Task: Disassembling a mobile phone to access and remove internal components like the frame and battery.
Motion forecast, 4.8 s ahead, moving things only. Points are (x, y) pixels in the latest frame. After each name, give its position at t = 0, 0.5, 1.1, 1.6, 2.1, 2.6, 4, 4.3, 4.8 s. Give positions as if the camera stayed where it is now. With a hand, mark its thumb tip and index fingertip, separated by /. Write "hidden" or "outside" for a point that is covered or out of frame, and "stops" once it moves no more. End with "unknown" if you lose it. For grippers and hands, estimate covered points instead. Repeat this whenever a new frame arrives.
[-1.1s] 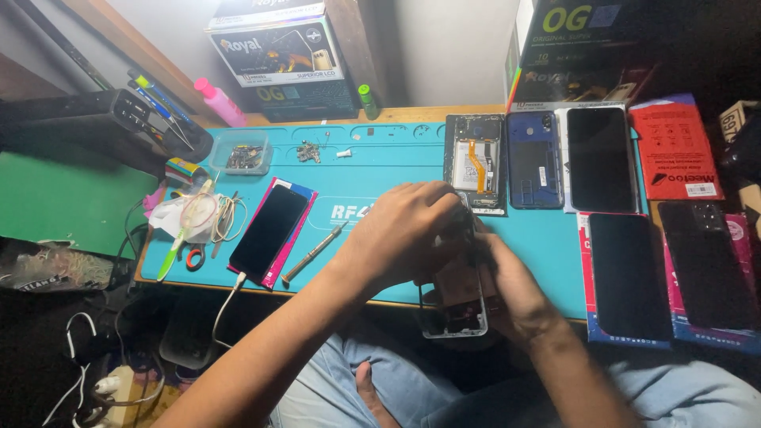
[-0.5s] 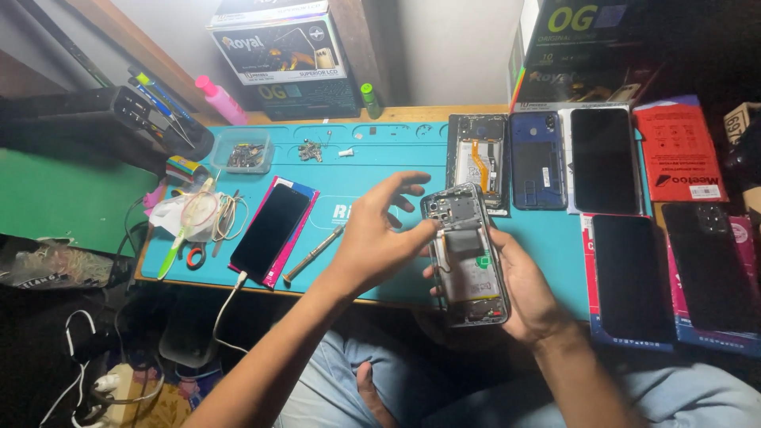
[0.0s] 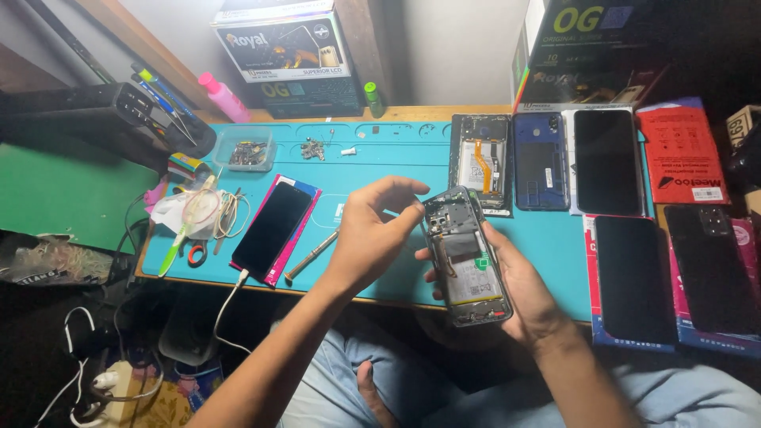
dark plastic phone midframe: (466, 257) (463, 261) (462, 263) (463, 263) (468, 267) (478, 257) (462, 245) (466, 241) (461, 239)
motherboard cover plate with black flap: (455, 222) (449, 225) (452, 227) (451, 227) (452, 228) (464, 221) (453, 220) (410, 196) (357, 186)
left hand: (419, 209)/(428, 187) (417, 192)/(421, 207) (410, 188)/(420, 206) (416, 205)/(418, 208) (425, 212)/(420, 206) (417, 198)/(417, 194) (438, 225)/(426, 204) (384, 193)/(382, 188) (334, 180)/(337, 181)
right hand: (482, 219)/(429, 235) (473, 227)/(435, 222) (474, 234)/(447, 215) (477, 240)/(443, 225) (476, 215)/(423, 240) (493, 209)/(439, 230) (489, 215)/(443, 238) (497, 210)/(444, 233) (497, 219)/(445, 214)

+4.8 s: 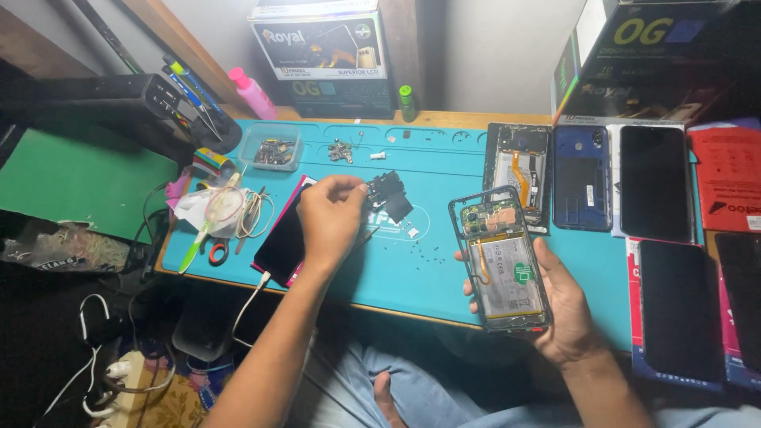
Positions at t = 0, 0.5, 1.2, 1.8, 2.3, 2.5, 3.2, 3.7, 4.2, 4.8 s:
opened phone with exposed battery: (502, 266) (502, 268) (502, 268) (499, 270) (510, 260) (522, 250) (560, 257) (536, 270) stops
dark plastic phone midframe: (499, 259) (497, 261) (496, 260) (492, 264) (506, 254) (519, 246) (447, 174) (444, 181) stops
left hand: (362, 186)/(364, 187) (437, 239)/(427, 282) (445, 237)/(435, 284) (447, 232)/(436, 276) (498, 292)/(461, 240) (538, 321)/(482, 248) (466, 219)/(418, 174) (492, 249)/(472, 223) (517, 284)/(515, 253) (512, 281)/(511, 254)
right hand: (539, 241)/(480, 230) (535, 244)/(478, 248) (531, 236)/(485, 255) (526, 237)/(482, 256) (546, 241)/(486, 234) (549, 246)/(517, 212) (590, 246)/(556, 215) (576, 257)/(585, 238) (563, 256)/(571, 231) (562, 247)/(552, 228)

